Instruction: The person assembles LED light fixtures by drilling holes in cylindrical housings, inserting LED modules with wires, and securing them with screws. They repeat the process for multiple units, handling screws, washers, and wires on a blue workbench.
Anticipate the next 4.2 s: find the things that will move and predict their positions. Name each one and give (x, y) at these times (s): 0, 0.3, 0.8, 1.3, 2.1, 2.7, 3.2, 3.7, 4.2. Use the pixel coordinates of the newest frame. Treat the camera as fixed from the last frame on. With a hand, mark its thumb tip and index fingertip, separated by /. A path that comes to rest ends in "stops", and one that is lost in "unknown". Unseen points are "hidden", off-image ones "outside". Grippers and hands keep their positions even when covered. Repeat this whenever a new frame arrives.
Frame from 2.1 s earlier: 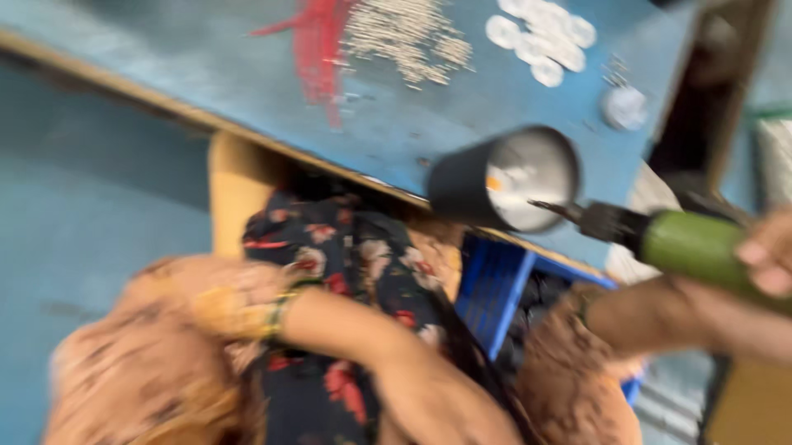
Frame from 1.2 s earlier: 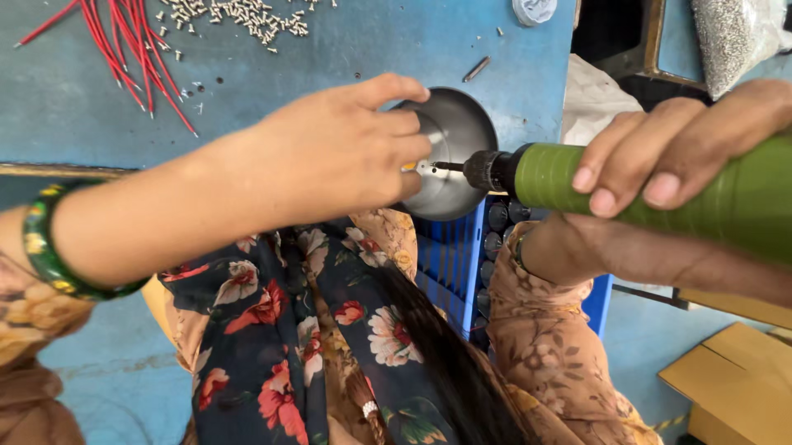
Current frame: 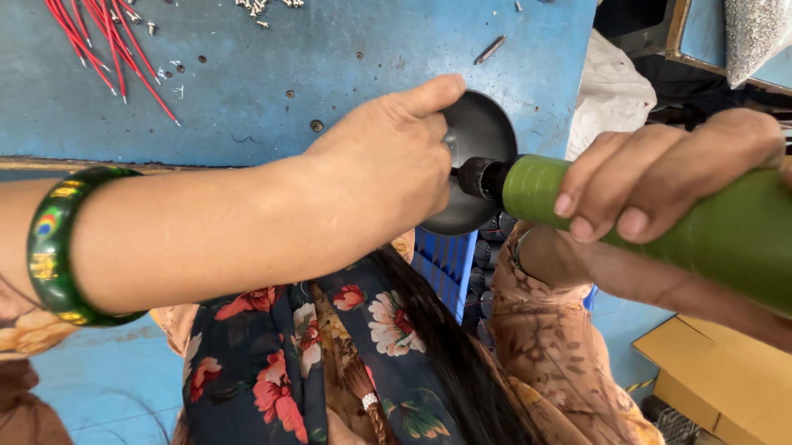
black cylindrical housing with LED fitted: (460, 161) (459, 158) (467, 155) (442, 159) (437, 161) (442, 163) (442, 159) stops
green electric screwdriver: (643, 213) (645, 194) (654, 207) (664, 165) (646, 118) (645, 184) (705, 149) (675, 72) (650, 42)
left hand: (375, 194)/(374, 196) (346, 227)/(365, 208) (385, 214)/(390, 198) (419, 250)/(407, 83) (431, 224)/(415, 95) (428, 225)/(422, 99) (423, 223)/(408, 98) stops
right hand: outside/(768, 165) outside/(774, 158) (605, 278)/(702, 199) outside outside outside/(733, 43) outside (724, 25)/outside (626, 5)/outside

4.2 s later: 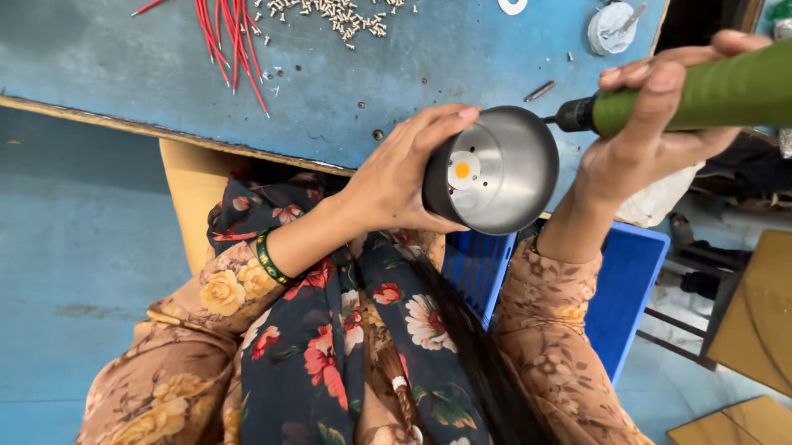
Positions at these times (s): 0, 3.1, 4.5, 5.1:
green electric screwdriver: (687, 96) outside stops
right hand: (662, 61)/(727, 39) (447, 111)/(455, 104) (380, 155)/(422, 118) (388, 142)/(431, 106)

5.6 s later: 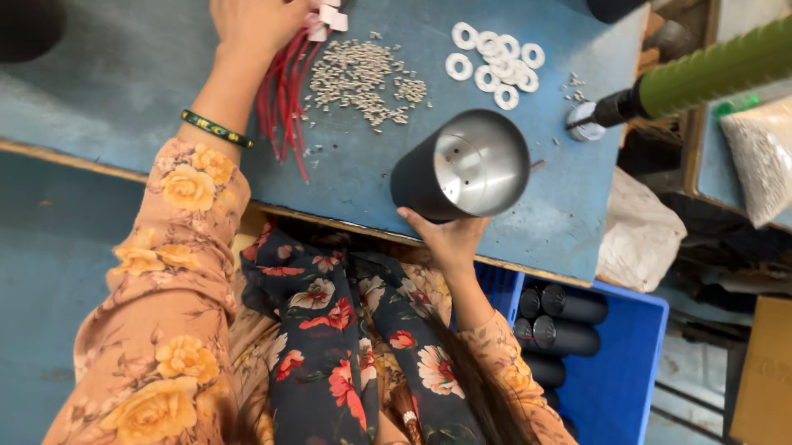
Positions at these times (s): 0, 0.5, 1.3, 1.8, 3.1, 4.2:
right hand: (405, 210)/(463, 180) (388, 217)/(478, 176) unknown

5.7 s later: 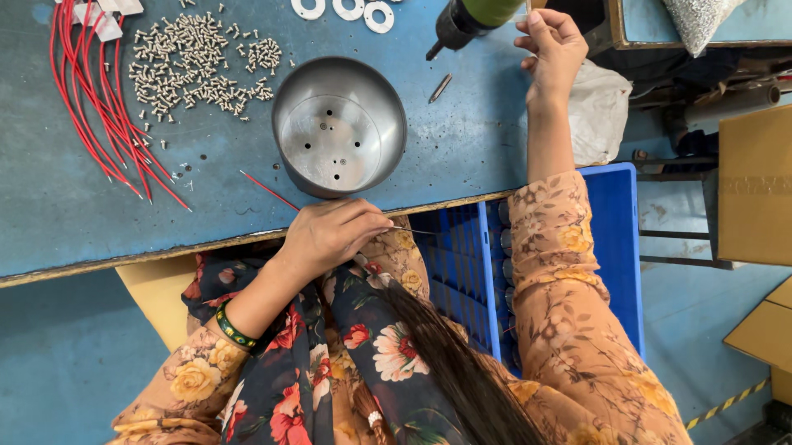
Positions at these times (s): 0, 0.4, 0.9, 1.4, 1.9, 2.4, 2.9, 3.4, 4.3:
square LED module with red and black wires: (394, 226) (394, 225) (340, 226) (325, 240) (323, 241) (326, 241) (328, 243) (330, 245) (334, 246)
thin yellow paste applicator stick: (528, 7) (500, 34) (501, 94) (362, 226) (354, 231) (354, 237) (357, 237) (358, 235) (368, 238)
left hand: (379, 231)/(384, 222) (382, 231)/(385, 222) (331, 234)/(325, 232) (308, 252)/(309, 247) (313, 265)/(306, 257) (316, 265)/(307, 264) (318, 270)/(311, 271) stops
right hand: (535, 7)/(534, 9) (523, 19)/(522, 20) (538, 97)/(539, 97) (391, 220)/(397, 217) (377, 227)/(380, 225) (376, 235)/(377, 232) (387, 230)/(377, 235) (384, 228)/(379, 235) (400, 219)/(393, 234)

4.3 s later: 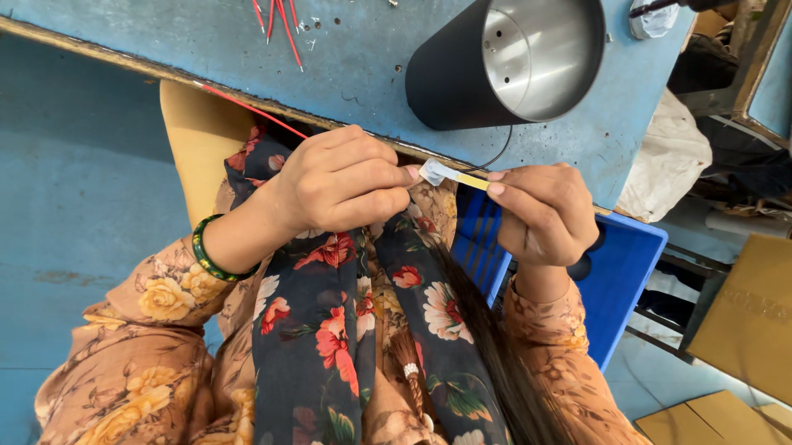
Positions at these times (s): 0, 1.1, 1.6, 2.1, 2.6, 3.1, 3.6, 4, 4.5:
thin yellow paste applicator stick: (467, 179) (471, 173) (464, 172) (478, 177) (478, 176) (466, 177) (476, 171) (478, 175) (573, 133)
right hand: (508, 175)/(500, 186) (508, 161)/(507, 174) (499, 164)/(496, 174) (513, 171)/(508, 184) (515, 168)/(510, 180) (504, 176)/(497, 184) (516, 168)/(508, 178) (512, 168)/(509, 178) (609, 139)/(607, 144)

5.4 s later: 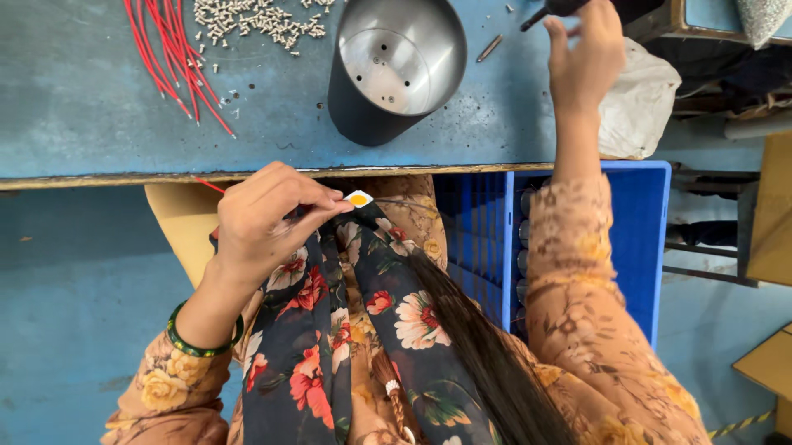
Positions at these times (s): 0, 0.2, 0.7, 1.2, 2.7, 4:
square LED module with red and black wires: (358, 199) (354, 196) (365, 195) (377, 160) outside (421, 104)
left hand: (346, 207)/(327, 199) (344, 202)/(324, 194) (339, 192)/(313, 191) (307, 188)/(308, 163) outside (315, 38)/(311, 13)
right hand: (561, 20)/(575, 7) (551, 93)/(548, 99) (394, 198)/(395, 189) (402, 156)/(404, 153) outside (425, 75)/(439, 71)

